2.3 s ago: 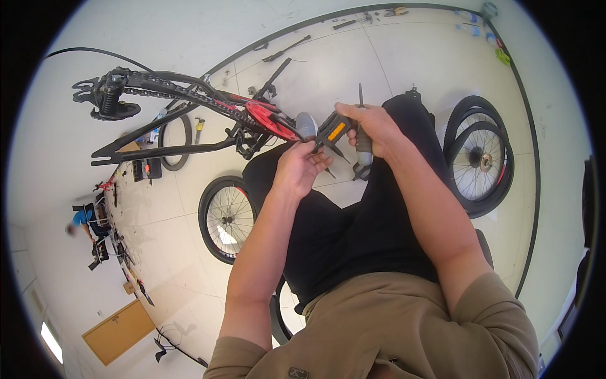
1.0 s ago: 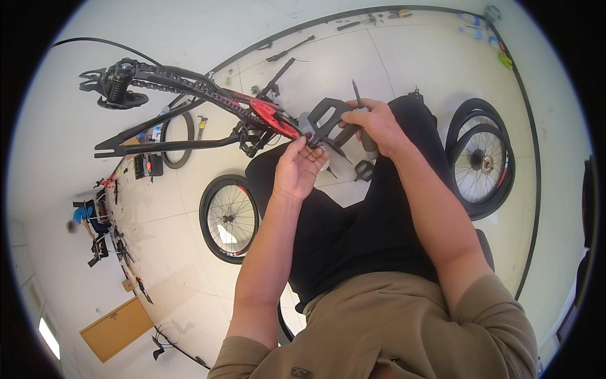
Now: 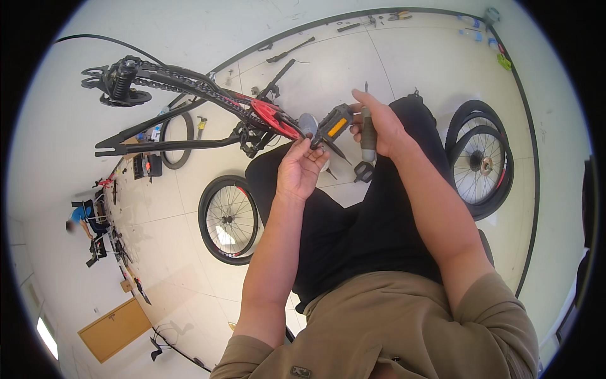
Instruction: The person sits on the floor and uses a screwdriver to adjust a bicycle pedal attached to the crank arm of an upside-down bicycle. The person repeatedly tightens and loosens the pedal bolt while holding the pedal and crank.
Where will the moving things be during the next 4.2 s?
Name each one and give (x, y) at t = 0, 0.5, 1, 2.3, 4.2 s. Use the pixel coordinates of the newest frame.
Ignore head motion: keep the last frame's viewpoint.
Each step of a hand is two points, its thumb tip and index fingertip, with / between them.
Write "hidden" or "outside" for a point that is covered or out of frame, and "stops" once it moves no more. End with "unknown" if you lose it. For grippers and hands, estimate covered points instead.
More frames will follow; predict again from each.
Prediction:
left hand: (307, 139)/(310, 136) (311, 137)/(321, 147) (318, 153)/(309, 138) (317, 146)/(305, 125) (322, 150)/(316, 124)

